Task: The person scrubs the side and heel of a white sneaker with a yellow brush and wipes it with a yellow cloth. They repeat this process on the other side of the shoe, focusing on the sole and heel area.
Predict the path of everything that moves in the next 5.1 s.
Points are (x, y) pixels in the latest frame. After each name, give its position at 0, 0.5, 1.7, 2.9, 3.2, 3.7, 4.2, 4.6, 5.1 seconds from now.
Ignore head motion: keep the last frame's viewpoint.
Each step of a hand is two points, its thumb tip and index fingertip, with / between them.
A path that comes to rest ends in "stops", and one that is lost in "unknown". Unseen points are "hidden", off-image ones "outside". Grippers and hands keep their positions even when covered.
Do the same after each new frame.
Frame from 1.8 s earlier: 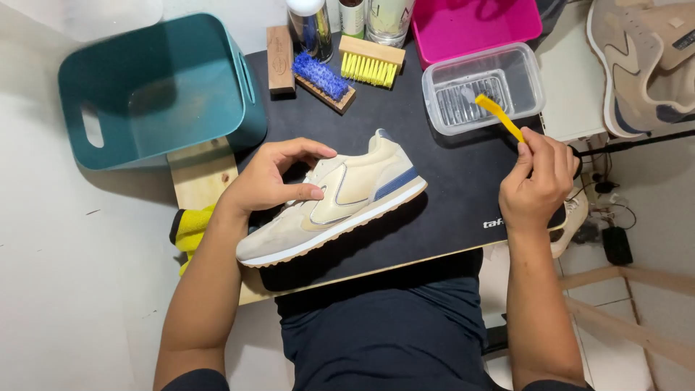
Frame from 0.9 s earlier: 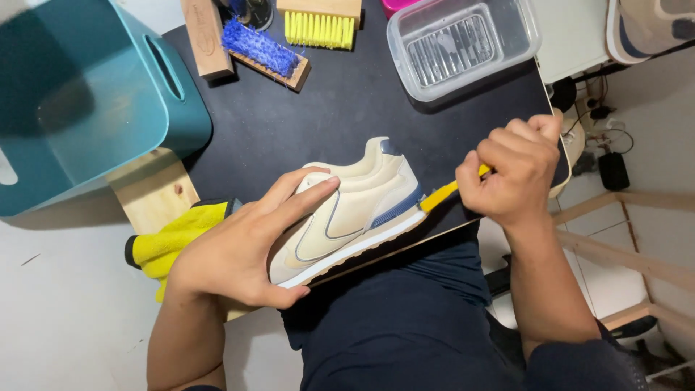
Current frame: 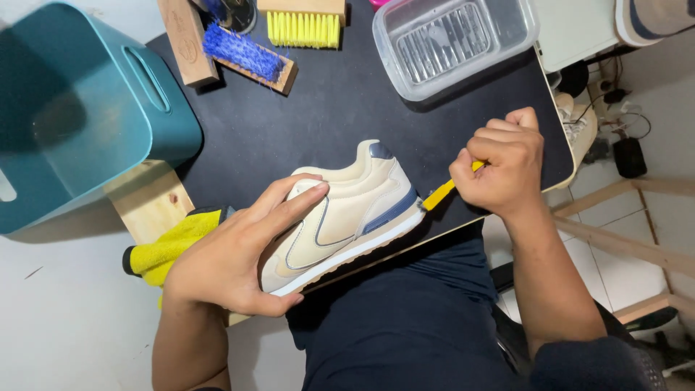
cream-white sneaker with navy heel: (339, 219) (340, 220) (315, 238) (311, 234) (311, 232) (316, 224) (325, 218) (334, 214) (334, 212)
slim yellow-handled brush: (469, 172) (442, 217) (446, 218) (393, 242) (447, 220) (450, 201) (463, 185) (462, 174) (463, 184)
left hand: (301, 298)/(327, 189) (298, 297)/(325, 190) (291, 308)/(323, 196) (292, 301)/(323, 193) (293, 302)/(320, 190) (291, 295)/(318, 183) (295, 292)/(325, 180) (300, 289)/(328, 177) (301, 285)/(330, 174)
right hand: (471, 151)/(495, 173) (445, 192)/(465, 224) (457, 189)/(461, 228) (385, 214)/(400, 252) (451, 194)/(463, 235) (448, 172)/(475, 210) (459, 162)/(484, 192) (450, 153)/(481, 179) (455, 160)/(478, 191)

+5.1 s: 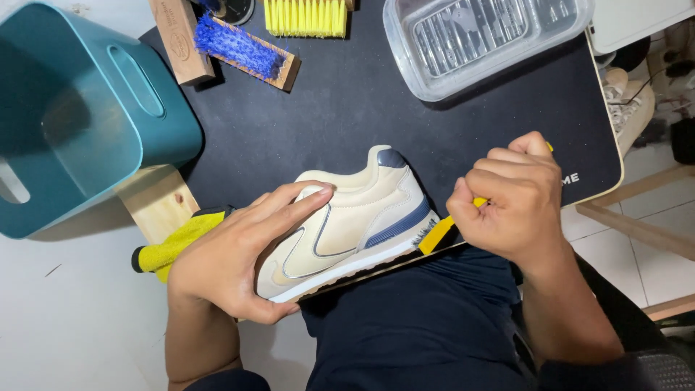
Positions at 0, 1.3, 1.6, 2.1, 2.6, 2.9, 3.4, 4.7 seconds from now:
cream-white sneaker with navy heel: (331, 231) (326, 245) (322, 249) (336, 258) (338, 263) (336, 263) (337, 259) (338, 253)
slim yellow-handled brush: (479, 202) (488, 226) (477, 241) (477, 237) (441, 254) (422, 262) (482, 226) (505, 190)
left hand: (295, 308)/(327, 191) (289, 319)/(325, 205) (286, 321)/(322, 209) (320, 329)/(326, 216) (329, 336)/(335, 225) (329, 336)/(335, 225) (326, 336)/(333, 222) (327, 331)/(335, 213)
right hand: (472, 173)/(496, 212) (492, 196)/(509, 244) (487, 210)/(490, 259) (490, 205)/(497, 252) (429, 218)/(454, 264) (402, 230)/(431, 271) (492, 195)/(499, 242) (500, 161)/(522, 200)

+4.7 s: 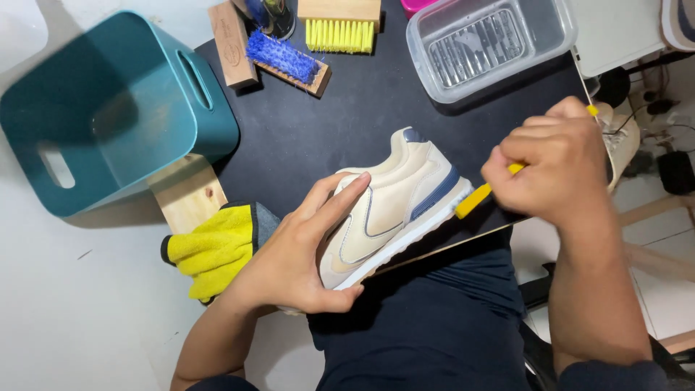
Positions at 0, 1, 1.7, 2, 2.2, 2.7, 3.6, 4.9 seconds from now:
cream-white sneaker with navy heel: (370, 216) (387, 203) (386, 207) (384, 209) (383, 212) (382, 213) (384, 219) (371, 225)
slim yellow-handled brush: (515, 169) (512, 157) (502, 157) (489, 171) (496, 163) (499, 156) (509, 181) (470, 213)
left hand: (357, 291)/(369, 178) (369, 274)/(379, 166) (366, 281)/(378, 169) (362, 282)/(376, 170) (360, 286)/(377, 173) (361, 286)/(375, 175) (361, 292)/(378, 178) (354, 300)/(371, 189)
right hand: (509, 145)/(531, 177) (504, 125)/(526, 159) (492, 129)/(507, 159) (483, 141)/(499, 172) (492, 135)/(506, 166) (489, 136)/(513, 162) (510, 151)/(524, 188) (452, 187)/(468, 221)

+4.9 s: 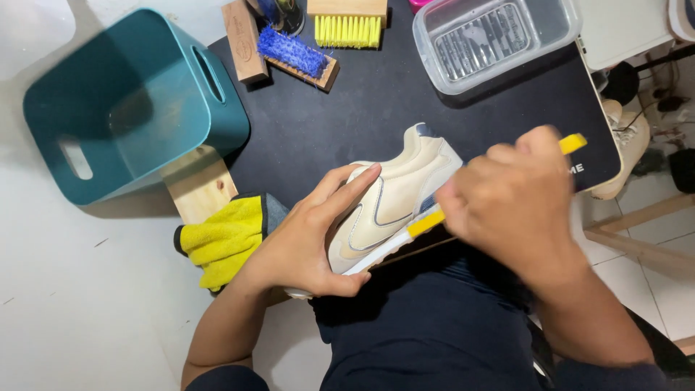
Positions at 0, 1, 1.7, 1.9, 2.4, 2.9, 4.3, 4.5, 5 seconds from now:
cream-white sneaker with navy heel: (380, 205) (384, 197) (394, 184) (393, 181) (385, 199) (382, 225) (395, 237) (395, 237) (391, 210)
slim yellow-handled brush: (478, 194) (531, 159) (533, 138) (521, 153) outside (491, 19) (497, 29) stops
yellow cloth with dark trim: (227, 239) (227, 239) (227, 239) (227, 239) (227, 239) (227, 239) (373, 339) (457, 274) (465, 184)
left hand: (363, 279)/(381, 169) (364, 272)/(380, 164) (367, 266)/(385, 156) (367, 264)/(387, 155) (362, 275)/(382, 162) (369, 291)/(361, 172) outside (408, 382)/(406, 322) (364, 262)/(334, 220)
right hand: (460, 169)/(475, 203) (529, 134)/(530, 166) (521, 120)/(548, 152) (502, 134)/(542, 165) (524, 14)/outside (490, 29)/(499, 3) outside (495, 316)/(493, 267) (489, 189)/(481, 178)

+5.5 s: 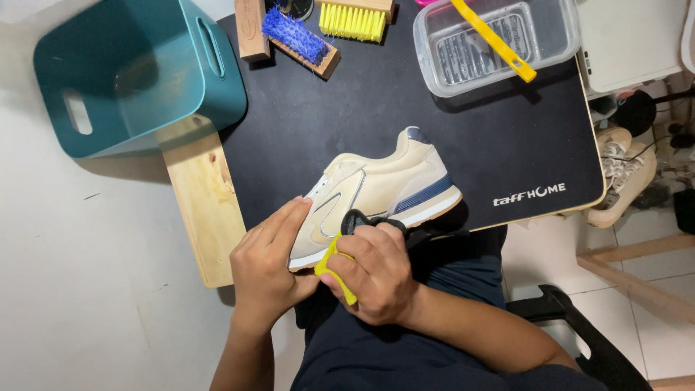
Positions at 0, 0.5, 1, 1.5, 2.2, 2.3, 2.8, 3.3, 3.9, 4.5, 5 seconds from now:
cream-white sneaker with navy heel: (367, 202) (361, 203) (360, 198) (359, 198) (358, 206) (355, 205) (353, 209) (321, 227) (327, 242) (344, 193) (345, 191)
yellow cloth with dark trim: (342, 261) (443, 218) (445, 216) (429, 205) (416, 214) (428, 222) (439, 224) (413, 255) (414, 265) (423, 224) (423, 224)
left hand: (323, 250)/(307, 203) (335, 250)/(308, 203) (332, 242)/(306, 198) (335, 244)/(310, 199) (334, 256)/(307, 208) (332, 257)/(303, 209) (329, 257)/(297, 216) (294, 295)/(259, 249) (298, 309)/(261, 259) (323, 247)/(286, 213) (322, 241)/(284, 209)
right hand: (326, 279)/(333, 260) (437, 207)/(449, 198) (464, 185)/(459, 180) (383, 228)/(389, 216) (380, 241)/(395, 225) (420, 221)/(432, 206) (477, 174)/(462, 188) (443, 198)/(416, 209) (432, 214)/(414, 227) (462, 163)/(447, 172) (458, 165)/(445, 169)

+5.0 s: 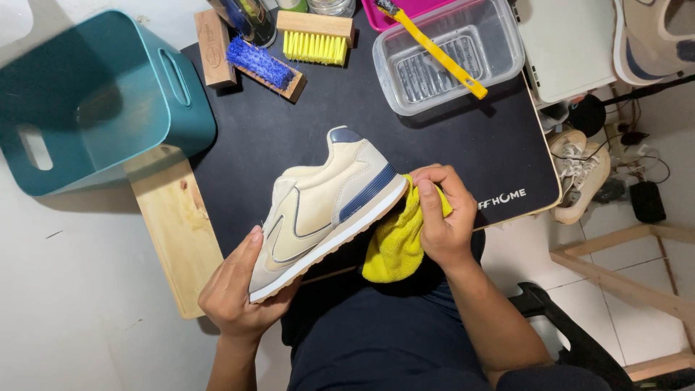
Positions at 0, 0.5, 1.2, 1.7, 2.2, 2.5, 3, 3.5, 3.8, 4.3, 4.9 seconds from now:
cream-white sneaker with navy heel: (319, 213) (317, 212) (304, 213) (296, 227) (296, 227) (296, 227) (296, 227) (302, 220) (301, 220) (297, 222) (291, 235)
slim yellow-handled brush: (435, 52) (435, 52) (435, 52) (435, 52) (435, 52) (435, 52) (426, 58) (461, 46) (475, 56) (461, 66) (481, 99)
yellow cloth with dark trim: (399, 238) (398, 237) (400, 237) (412, 229) (297, 357) (121, 303) (185, 221) stops
left hand: (300, 264)/(260, 235) (303, 266)/(258, 237) (287, 271)/(245, 236) (296, 315)/(206, 289) (305, 379)/outside (108, 326)/(31, 342) (217, 343)/(203, 267) (279, 280)/(249, 237) (277, 275)/(251, 238) (279, 277)/(233, 234) (262, 304)/(232, 263)
right hand: (425, 182)/(413, 185) (424, 184)/(414, 190) (422, 190)/(413, 194) (467, 199)/(444, 201) outside/(285, 344) (353, 356)/(328, 308) (433, 83)/(441, 55) (478, 60)/(457, 39) (519, 67)/(480, 51) (506, 62)/(469, 64) (505, 116)/(489, 98)

